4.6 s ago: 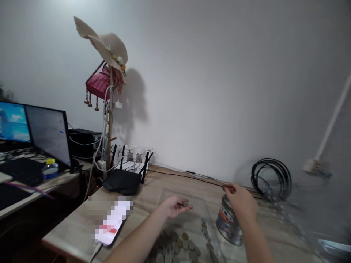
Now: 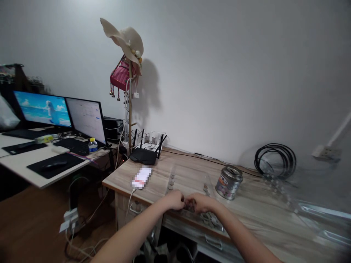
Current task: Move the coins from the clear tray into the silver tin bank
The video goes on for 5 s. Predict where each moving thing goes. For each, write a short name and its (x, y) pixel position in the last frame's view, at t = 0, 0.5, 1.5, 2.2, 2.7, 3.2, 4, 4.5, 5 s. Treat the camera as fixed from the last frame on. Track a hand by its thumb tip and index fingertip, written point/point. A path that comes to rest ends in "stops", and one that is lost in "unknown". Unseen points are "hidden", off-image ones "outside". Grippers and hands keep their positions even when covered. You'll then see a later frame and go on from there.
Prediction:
handful of coins: hidden hidden hidden (184, 200) (178, 189) (176, 188) (177, 189) (179, 190) (177, 192)
left hand: (184, 205)/(184, 208) (186, 207)/(184, 211) (189, 214)/(188, 215) (182, 208)/(188, 210) (179, 183)/(180, 184) (176, 182)/(179, 183) (177, 183)/(180, 183) (179, 185)/(182, 185) (181, 184)/(181, 186)
right hand: (197, 214)/(186, 210) (206, 216)/(199, 219) (212, 219)/(210, 221) (201, 203)/(197, 204) (189, 191)/(186, 188) (188, 212)/(182, 210) (200, 217)/(194, 217) (190, 185)/(187, 185) (201, 216)/(198, 213)

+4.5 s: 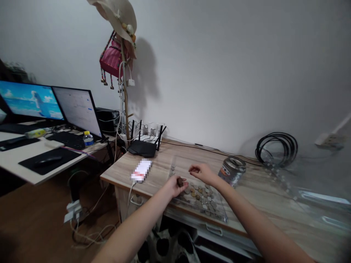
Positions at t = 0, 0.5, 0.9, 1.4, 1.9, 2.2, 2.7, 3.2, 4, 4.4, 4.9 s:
handful of coins: (180, 182) (179, 184) (178, 184) (178, 184) (190, 172) (193, 164) (189, 165) (191, 165) stops
left hand: (181, 177)/(184, 177) (183, 176)/(182, 178) (181, 177)/(182, 178) (181, 177)/(182, 178) (192, 168)/(193, 172) (196, 159)/(196, 163) (191, 163)/(193, 163) (197, 159)/(195, 164) unknown
right hand: (192, 177)/(189, 177) (203, 206)/(200, 204) (212, 209)/(207, 206) (206, 210)/(203, 212) (194, 172)/(195, 175) (193, 159)/(192, 164) (239, 157)/(237, 159) (215, 155)/(212, 155) (236, 156)/(236, 158) (238, 158)/(239, 161) (196, 160)/(193, 162)

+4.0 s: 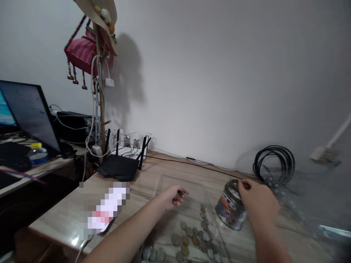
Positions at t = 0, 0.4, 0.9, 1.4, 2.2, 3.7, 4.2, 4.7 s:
handful of coins: (180, 196) (180, 196) (182, 195) (180, 194) (177, 193) (180, 196) (175, 190) (180, 192)
coin: hidden hidden hidden hidden hidden (187, 190) (242, 186) hidden
right hand: (239, 181)/(239, 183) (241, 183)/(243, 186) (188, 187)/(183, 188) (244, 186)/(242, 186) (187, 207)/(184, 204) (188, 189)/(185, 191) (244, 188)/(242, 189) (195, 186)/(192, 186)

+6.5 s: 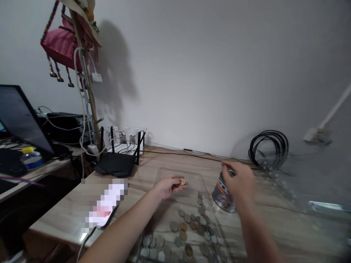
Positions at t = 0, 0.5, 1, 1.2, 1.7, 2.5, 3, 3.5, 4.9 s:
coin: hidden (192, 174) (235, 173) hidden hidden hidden hidden hidden hidden
left hand: (182, 182)/(184, 177) (180, 182)/(184, 180) (180, 183)/(182, 176) (181, 183)/(183, 177) (180, 183)/(184, 179) (181, 184)/(181, 176) (179, 187)/(183, 180) (182, 184)/(182, 178) (174, 165)/(184, 174)
right hand: (220, 167)/(218, 166) (196, 174)/(193, 173) (236, 172)/(236, 173) (227, 165)/(226, 164) (192, 175)/(189, 174) (208, 170)/(205, 168) (207, 170)/(205, 170) (225, 166)/(223, 164) (182, 185)/(178, 184)

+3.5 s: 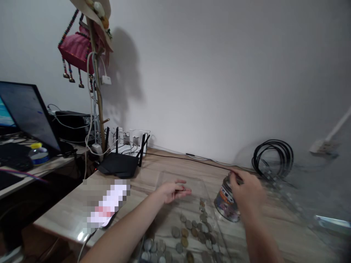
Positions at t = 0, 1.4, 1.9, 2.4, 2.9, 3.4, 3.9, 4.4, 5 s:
handful of coins: hidden hidden hidden hidden hidden hidden hidden (192, 255) (172, 229)
coin: hidden (181, 187) (238, 174) hidden hidden hidden hidden hidden hidden
left hand: (185, 189)/(185, 183) (177, 170)/(188, 179) (179, 173)/(187, 181) (184, 189)/(187, 190) (194, 248)/(196, 224) (198, 252)/(194, 248) (197, 252)/(191, 252) (196, 249)/(191, 254) (180, 218)/(185, 228)
right hand: (230, 174)/(227, 172) (185, 191)/(181, 189) (238, 174)/(236, 174) (227, 173)/(224, 168) (193, 232)/(190, 218) outside/(203, 258) outside outside outside/(194, 249)

